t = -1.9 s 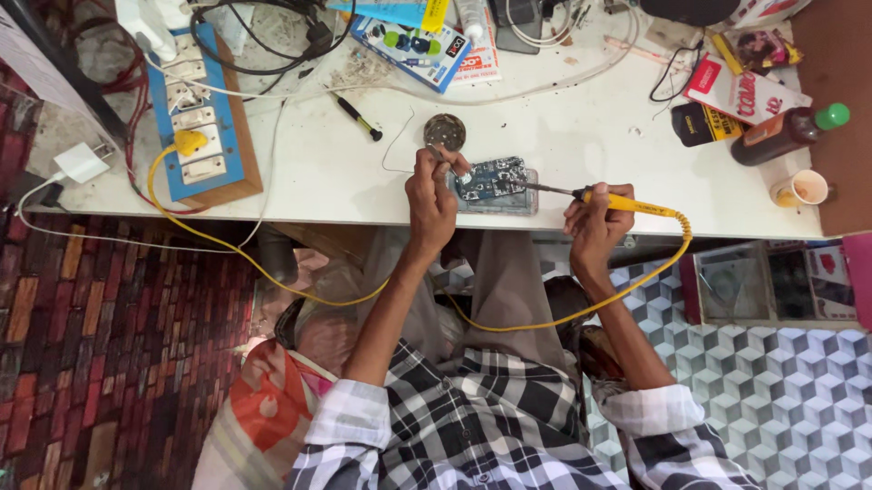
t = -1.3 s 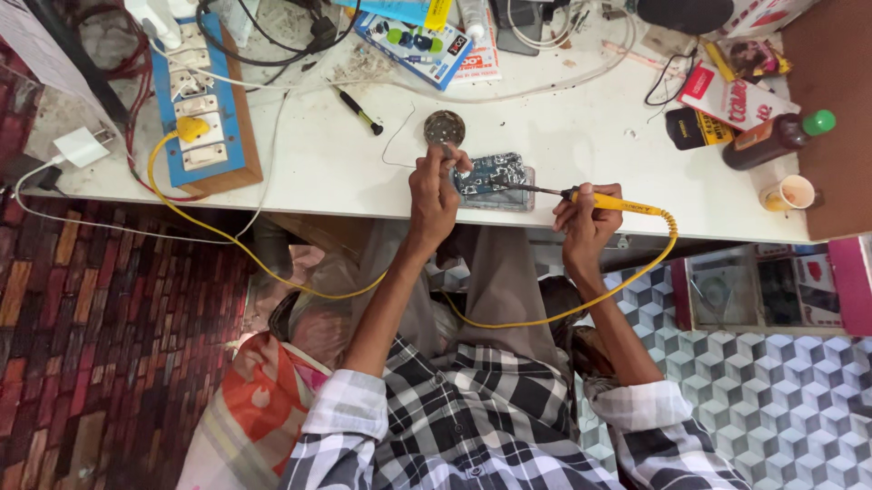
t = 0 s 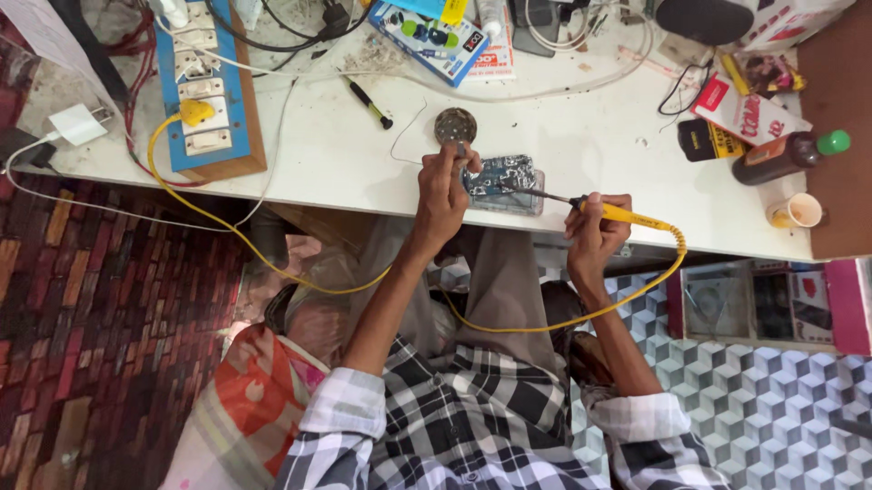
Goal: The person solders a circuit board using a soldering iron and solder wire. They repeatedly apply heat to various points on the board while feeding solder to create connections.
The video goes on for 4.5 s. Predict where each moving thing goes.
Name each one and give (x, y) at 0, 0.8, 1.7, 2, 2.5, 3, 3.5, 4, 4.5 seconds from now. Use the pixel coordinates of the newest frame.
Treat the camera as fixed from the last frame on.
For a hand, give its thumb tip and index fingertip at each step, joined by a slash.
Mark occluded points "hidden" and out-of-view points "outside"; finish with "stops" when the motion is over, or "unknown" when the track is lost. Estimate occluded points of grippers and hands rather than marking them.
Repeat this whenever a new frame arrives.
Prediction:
yellow soldering iron: (608, 211) (607, 208) (609, 206) (609, 204) (606, 205) (605, 205) (612, 205) (616, 189) (628, 183)
right hand: (598, 193)/(597, 202) (600, 194)/(598, 200) (599, 193)/(598, 199) (598, 190)/(596, 195) (597, 191)/(596, 196) (595, 192)/(595, 195) (602, 191)/(597, 196) (607, 179)/(609, 171) (622, 164)/(614, 184)

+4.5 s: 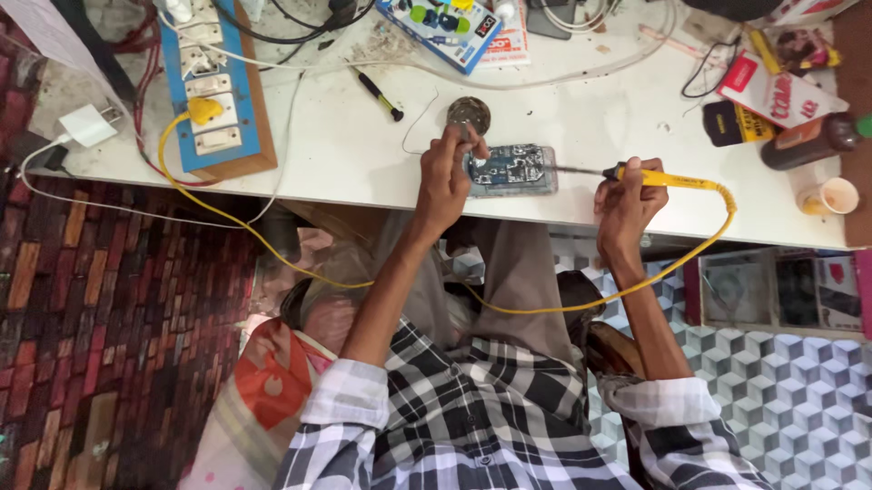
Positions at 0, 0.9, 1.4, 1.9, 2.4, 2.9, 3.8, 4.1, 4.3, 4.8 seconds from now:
yellow soldering iron: (644, 177) (627, 180) (630, 180) (633, 179) (630, 178) (634, 179) (633, 186) (630, 187) (629, 194) (631, 182)
left hand: (458, 151)/(475, 135) (459, 164)/(480, 140) (458, 164)/(478, 144) (461, 161)/(475, 144) (457, 162)/(474, 142) (460, 156)/(477, 145) (428, 204)/(420, 200) (492, 300)/(488, 297) (479, 291)/(479, 287) (399, 335)/(409, 324)
right hand: (639, 157)/(629, 177) (616, 165)/(613, 181) (618, 163)/(617, 183) (621, 162)/(617, 179) (619, 162)/(615, 178) (618, 164)/(612, 179) (614, 172)/(612, 189) (615, 173)/(613, 192) (615, 173)/(614, 192) (619, 166)/(617, 186)

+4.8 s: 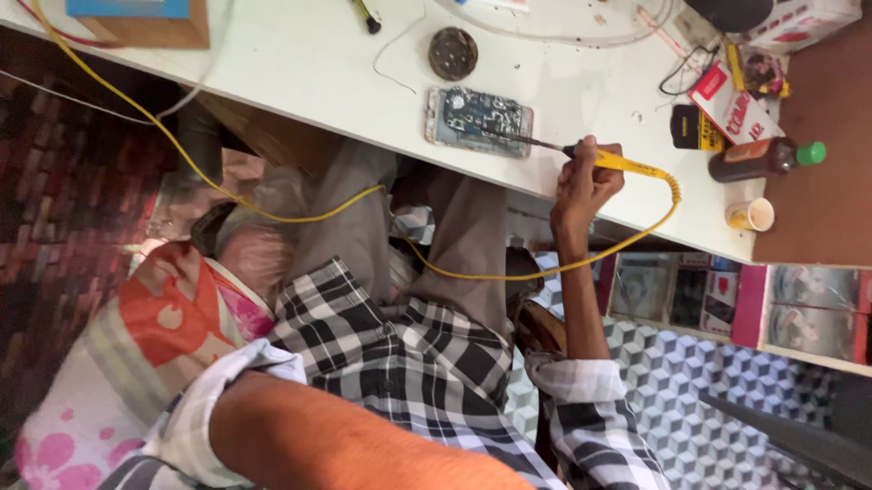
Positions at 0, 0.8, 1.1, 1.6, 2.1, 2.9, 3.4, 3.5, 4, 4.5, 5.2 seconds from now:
metal tweezers: hidden hidden hidden (409, 246) (409, 183) (444, 70) (438, 69) (439, 71) (431, 74) (419, 78) (427, 86)
left hand: (362, 266)/(374, 256) (403, 283)/(423, 269) (426, 279)/(447, 265) (432, 235)/(448, 221) (418, 160)/(432, 184) (435, 51)/(451, 55) (431, 61)/(446, 70) (430, 64)/(446, 70) (442, 82)/(439, 53) (419, 80)/(417, 51) (428, 82)/(432, 57)

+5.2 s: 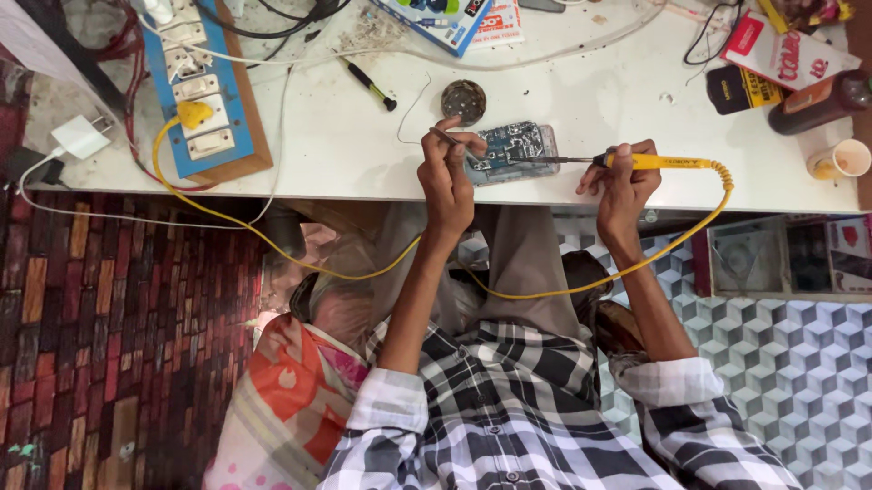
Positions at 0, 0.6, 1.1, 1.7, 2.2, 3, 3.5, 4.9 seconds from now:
metal tweezers: (456, 144) (452, 135) (446, 132) (443, 130) (442, 131) (449, 125) (466, 121) (479, 131)
left hand: (457, 141)/(456, 120) (453, 143)/(459, 121) (448, 142)/(453, 123) (450, 141)/(452, 130) (448, 139)/(451, 126) (453, 123)/(456, 108) (469, 126)/(472, 106) (478, 131)/(484, 127)
right hand: (627, 144)/(618, 159) (612, 146)/(615, 158) (616, 142)/(618, 159) (610, 148)/(617, 163) (640, 143)/(637, 164) (634, 145)/(629, 166) stops

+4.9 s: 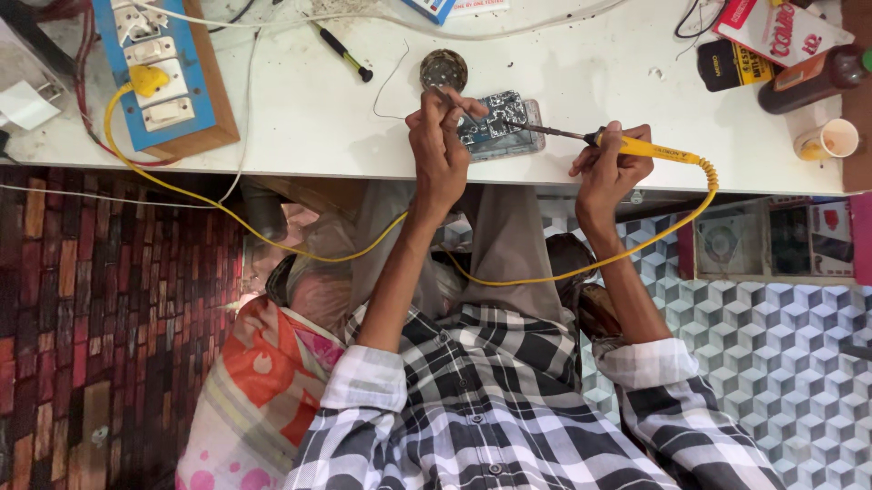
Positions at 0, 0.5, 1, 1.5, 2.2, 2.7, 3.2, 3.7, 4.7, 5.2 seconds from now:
yellow soldering iron: (627, 144) (637, 147) (648, 141) (642, 133) (645, 132) (640, 134) (642, 130) (624, 138) (625, 144) (610, 136)
metal tweezers: (454, 106) (453, 97) (371, 127) (367, 134) (346, 116) stops
thin solder wire: (380, 88) (380, 88) (380, 88) (380, 88) (419, 191) (453, 177) (434, 246) (457, 123) stops
left hand: (452, 106)/(459, 103) (455, 102)/(461, 91) (357, 146)/(380, 123) (382, 135)/(402, 113) (391, 171)/(392, 167) (461, 174)/(459, 181) (409, 204)/(410, 212) (464, 128)/(456, 128) (448, 139)/(443, 142) (453, 132)/(446, 138)
right hand: (615, 124)/(611, 145) (633, 124)/(624, 144) (642, 123)/(632, 130) (635, 117)/(625, 124) (638, 120)/(631, 121) (631, 121)/(624, 122) (633, 114)/(622, 123) (614, 122)/(609, 130) (608, 136)/(608, 128) (599, 126)/(586, 124)

